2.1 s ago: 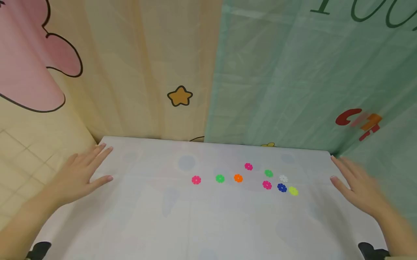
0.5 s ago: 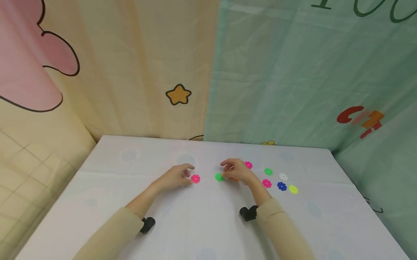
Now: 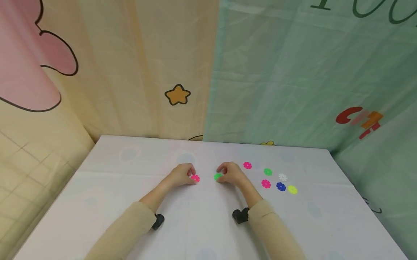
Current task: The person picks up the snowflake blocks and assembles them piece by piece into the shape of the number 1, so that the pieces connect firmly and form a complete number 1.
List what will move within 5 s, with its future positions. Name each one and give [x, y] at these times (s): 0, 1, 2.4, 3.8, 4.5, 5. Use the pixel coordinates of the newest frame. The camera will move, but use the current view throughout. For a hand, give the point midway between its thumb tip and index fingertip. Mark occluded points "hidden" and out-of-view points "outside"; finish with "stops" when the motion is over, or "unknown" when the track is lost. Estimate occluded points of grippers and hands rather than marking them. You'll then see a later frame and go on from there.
pink snowflake block: [195, 178] [197, 179] [211, 189] [213, 193] [215, 197] [217, 195]
green snowflake block: [218, 176] [218, 177] [217, 180] [217, 183] stops
left hand: [194, 179] [195, 180] [211, 190] [213, 188] [214, 191] [215, 192]
right hand: [216, 177] [216, 178] [216, 179] [217, 184] stops

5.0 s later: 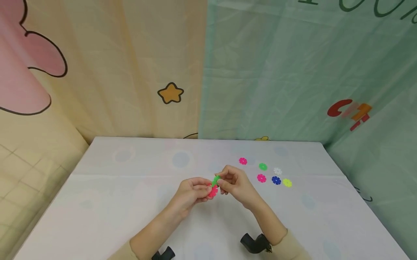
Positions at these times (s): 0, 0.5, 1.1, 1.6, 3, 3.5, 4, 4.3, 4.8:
pink snowflake block: [212, 191] [212, 191] [211, 195] stops
right hand: [215, 182] [214, 182] [210, 184] [211, 182] [236, 170] [235, 173] [233, 174] [233, 175] [230, 176]

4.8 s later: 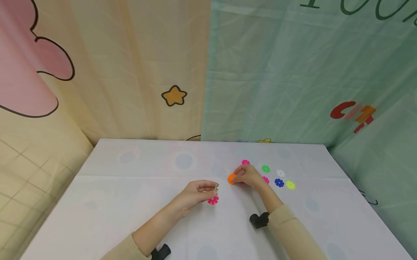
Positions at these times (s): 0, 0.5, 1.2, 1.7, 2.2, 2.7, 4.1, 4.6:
orange snowflake block: [233, 178] [225, 176] [220, 178] [217, 178] [217, 179] [217, 178] [215, 182] [215, 185]
right hand: [232, 178] [224, 175] [217, 176] [215, 176] [216, 178] [216, 178] [214, 180] [214, 184]

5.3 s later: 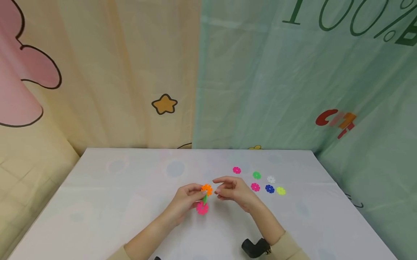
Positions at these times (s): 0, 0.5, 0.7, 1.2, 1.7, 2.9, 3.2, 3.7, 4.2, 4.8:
pink snowflake block: [237, 170] [237, 170] [237, 170] [236, 169] [236, 169] [216, 177] [216, 177] [212, 177] [212, 179] [208, 180]
right hand: [214, 186] [236, 171] [239, 168] [237, 167] [235, 169] [215, 177] [215, 177] [212, 179] [212, 181] [210, 183]

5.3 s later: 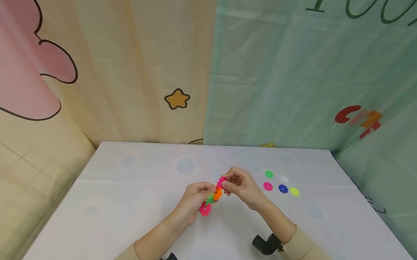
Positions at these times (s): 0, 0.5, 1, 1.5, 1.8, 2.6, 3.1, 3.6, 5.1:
pink snowflake block: [205, 209] [206, 209] [207, 210] [212, 214] [214, 219] [216, 224] [211, 223] [209, 221] [206, 220]
green snowflake block: [210, 200] [211, 200] [214, 200] [217, 205] [218, 209] [219, 214] [213, 212] [211, 210] [208, 209]
orange snowflake block: [218, 194] [218, 193] [221, 195] [224, 198] [223, 201] [221, 204] [215, 203] [213, 201] [211, 200]
pink snowflake block: [222, 183] [221, 183] [225, 185] [227, 187] [225, 188] [223, 190] [217, 189] [215, 187] [213, 186]
left hand: [216, 190] [217, 190] [220, 192] [222, 196] [223, 191] [224, 193] [218, 193] [216, 190] [213, 190]
right hand: [220, 185] [220, 185] [224, 186] [226, 187] [223, 189] [227, 189] [250, 183] [272, 179] [297, 189]

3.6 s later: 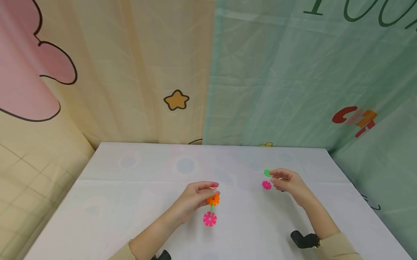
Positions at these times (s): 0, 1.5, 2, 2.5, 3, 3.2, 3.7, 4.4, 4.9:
yellow snowflake block: [293, 189] [293, 189] [293, 189] [293, 189] [293, 188] [293, 188] [293, 188] [270, 177] [242, 179]
right hand: [271, 177] [295, 187] [294, 190] [294, 190] [294, 190] [294, 190] [295, 189] [270, 175] [240, 177]

